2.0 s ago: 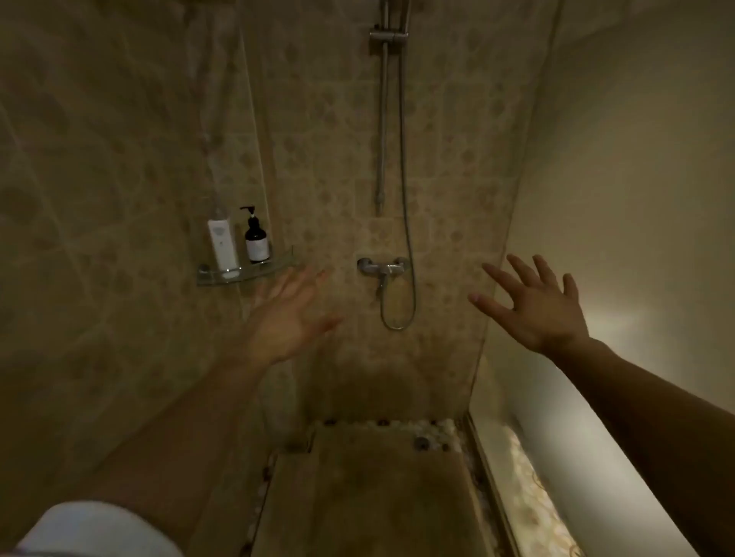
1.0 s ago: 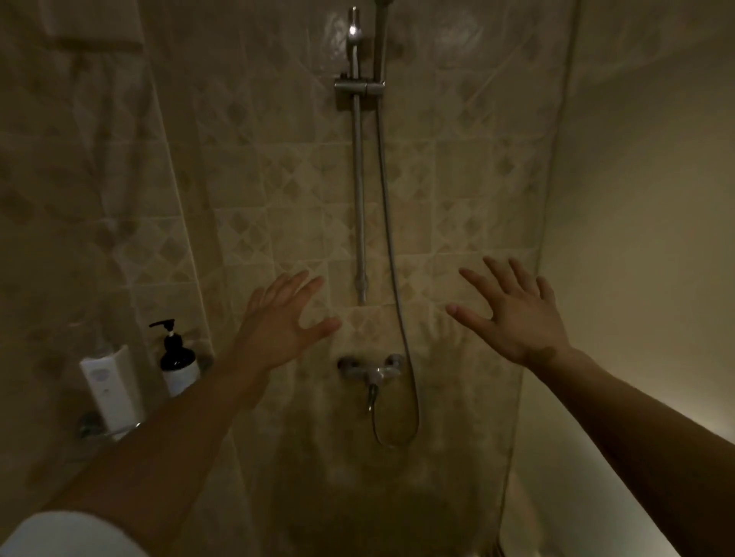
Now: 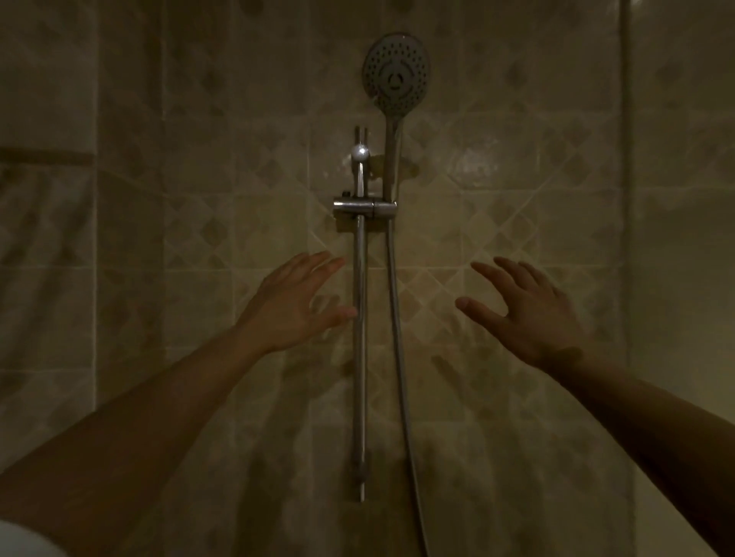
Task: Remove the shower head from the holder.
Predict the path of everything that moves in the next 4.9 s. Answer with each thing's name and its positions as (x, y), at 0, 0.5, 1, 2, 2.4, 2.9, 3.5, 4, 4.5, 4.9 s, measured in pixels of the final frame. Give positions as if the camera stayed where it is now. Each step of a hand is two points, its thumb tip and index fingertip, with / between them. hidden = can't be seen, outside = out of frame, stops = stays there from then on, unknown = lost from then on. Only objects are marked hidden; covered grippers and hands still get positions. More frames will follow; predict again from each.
chrome handheld shower head: (395, 111) (395, 111) (395, 114) (424, 82) (438, 206) (464, 406) (484, 495) (490, 541) outside outside
flexible metal shower hose: (403, 396) (403, 396) (403, 396) (432, 277) (459, 375) outside outside outside outside outside
left hand: (353, 307)/(340, 256) (367, 215)/(354, 164) (392, 185)/(386, 129) (433, 158)/(421, 99) (446, 268)/(441, 211) (473, 491)/(469, 430) outside outside outside outside
right hand: (461, 300)/(475, 260) (409, 223)/(426, 184) (396, 176)/(404, 137) (425, 143)/(432, 105) (435, 255)/(443, 228) (456, 473)/(459, 453) (441, 529)/(462, 531) (512, 489)/(495, 487) (496, 501)/(503, 521) (507, 512)/(512, 541)

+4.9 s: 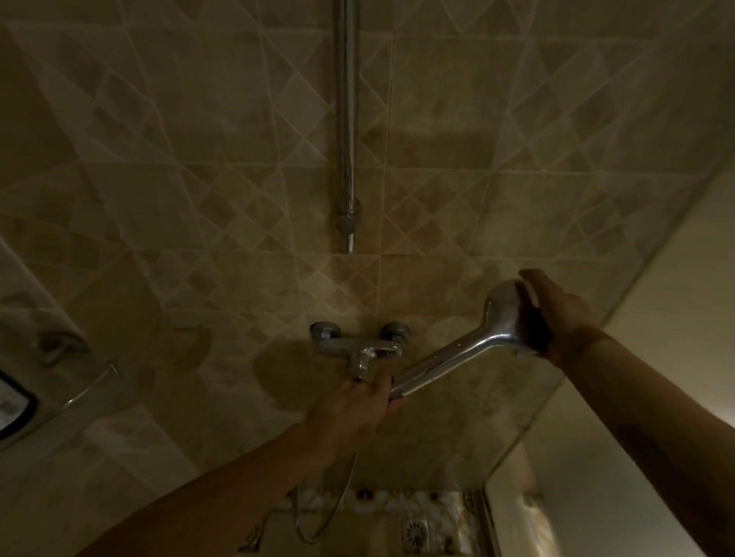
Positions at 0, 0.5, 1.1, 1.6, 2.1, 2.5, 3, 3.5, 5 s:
chrome handheld shower head: (490, 330) (482, 336) (468, 318) (477, 320) (486, 326) (476, 303) (477, 297) (488, 315) (477, 310)
flexible metal shower hose: (339, 505) (348, 542) (309, 522) (333, 528) (316, 508) (324, 516) (334, 512) (328, 515) (325, 518)
left hand: (402, 393)/(388, 371) (390, 389)/(381, 362) (383, 369)/(373, 352) (390, 367)/(375, 337) (384, 372)/(379, 345) (388, 352)/(376, 336) (396, 345)/(378, 332) (388, 352)/(380, 332) (383, 350)/(370, 342)
right hand: (523, 269)/(518, 294) (505, 283)/(503, 307) (505, 262)/(493, 291) (501, 321)/(496, 299) (507, 277)/(508, 291) (513, 289)/(494, 266) (512, 270)/(499, 274) (529, 327)/(509, 286) (521, 309)/(501, 301)

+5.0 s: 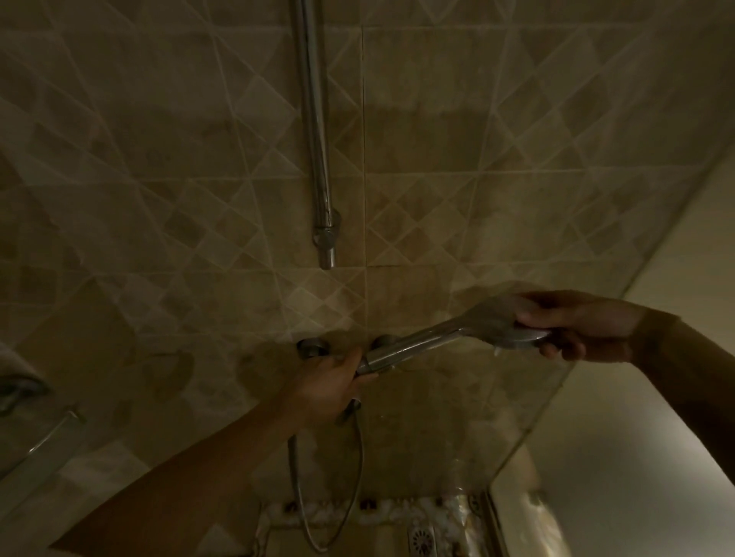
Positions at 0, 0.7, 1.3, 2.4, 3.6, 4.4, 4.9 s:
chrome handheld shower head: (471, 324) (479, 343) (467, 332) (475, 351) (476, 323) (482, 270) (485, 51)
flexible metal shower hose: (323, 549) (316, 546) (315, 544) (308, 537) (320, 547) (391, 322) (432, 83)
left hand: (373, 371)/(359, 362) (379, 380)/(368, 358) (366, 374)/(360, 357) (368, 380)/(360, 361) (375, 363)/(362, 347) (421, 208)/(411, 214) outside
right hand: (519, 327)/(497, 313) (513, 313)/(502, 293) (503, 314)/(488, 301) (514, 329)/(501, 294) (524, 325)/(497, 299) (470, 251)/(472, 215) outside

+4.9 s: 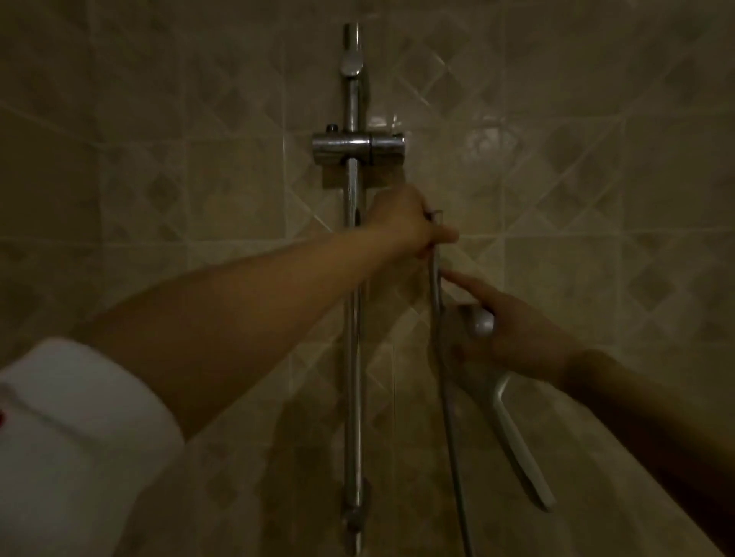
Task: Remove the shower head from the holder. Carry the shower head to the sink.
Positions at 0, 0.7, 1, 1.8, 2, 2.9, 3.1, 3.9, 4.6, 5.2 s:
chrome handheld shower head: (482, 388) (457, 261) (440, 282) (585, 473) outside hidden hidden hidden hidden hidden
flexible metal shower hose: (446, 402) (421, 341) (403, 343) (420, 395) (420, 395) (420, 395) hidden hidden hidden hidden
left hand: (459, 236)/(431, 239) (417, 111)/(406, 81) (408, 126)/(398, 108) (499, 444)/(503, 433) outside unknown
right hand: (448, 349)/(438, 272) (412, 234)/(396, 171) (400, 255)/(384, 199) (565, 413)/(568, 374) (706, 517)/(715, 477) unknown

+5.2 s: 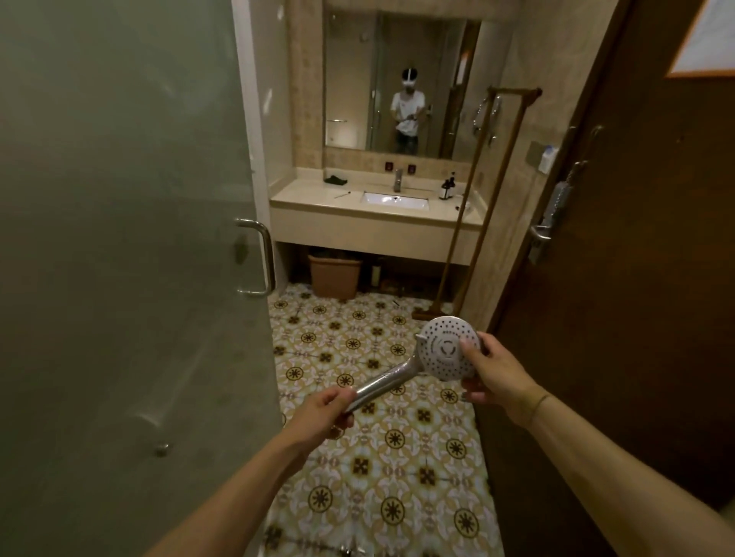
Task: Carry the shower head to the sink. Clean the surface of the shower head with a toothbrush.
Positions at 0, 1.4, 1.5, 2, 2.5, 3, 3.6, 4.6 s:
chrome handheld shower head: (424, 359) (403, 220) (399, 215) (390, 195) (392, 175) (387, 169) (389, 177) (397, 201)
slim toothbrush with dark bristles: (341, 194) (341, 194) (341, 194) (341, 194) (341, 194) (341, 194) (341, 194) (363, 188)
left hand: (354, 389)/(363, 404) (378, 237)/(379, 244) (374, 230)/(375, 236) (370, 207)/(369, 215) (378, 186)/(377, 192) (378, 182)/(377, 187) (359, 182)/(357, 189) (360, 189)/(359, 189)
right hand: (461, 337)/(459, 334) (417, 214)/(419, 214) (411, 208)/(414, 208) (399, 189)/(403, 188) (399, 169)/(401, 169) (386, 167)/(394, 166) (387, 174)/(391, 175) (395, 199)/(398, 202)

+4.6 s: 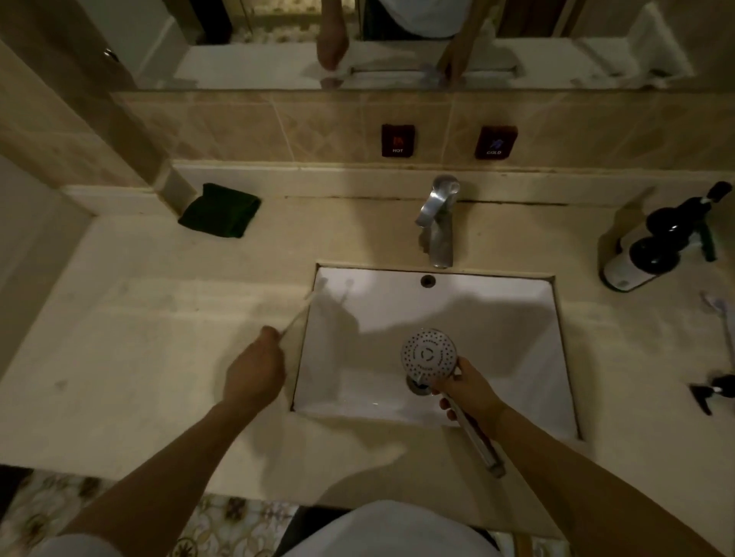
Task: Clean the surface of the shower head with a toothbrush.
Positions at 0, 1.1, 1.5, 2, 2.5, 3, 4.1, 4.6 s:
chrome handheld shower head: (440, 380) (422, 399) (425, 395) (429, 394) stops
slim toothbrush with dark bristles: (294, 319) (396, 364) (416, 381) (393, 357) (417, 377) (394, 353) (387, 358) (378, 373)
left hand: (278, 345)/(277, 347) (384, 367)/(382, 371) (393, 382)/(390, 388) (383, 361)/(382, 370) (394, 377)/(389, 387) (383, 357)/(381, 368) (369, 365)/(366, 371) (361, 375)/(356, 382)
right hand: (430, 380)/(441, 362) (421, 395)/(425, 380) (421, 391)/(429, 382) (423, 388)/(431, 376) (427, 385)/(434, 375) (426, 385)/(435, 374) (428, 385)/(433, 372) (428, 386)/(429, 374)

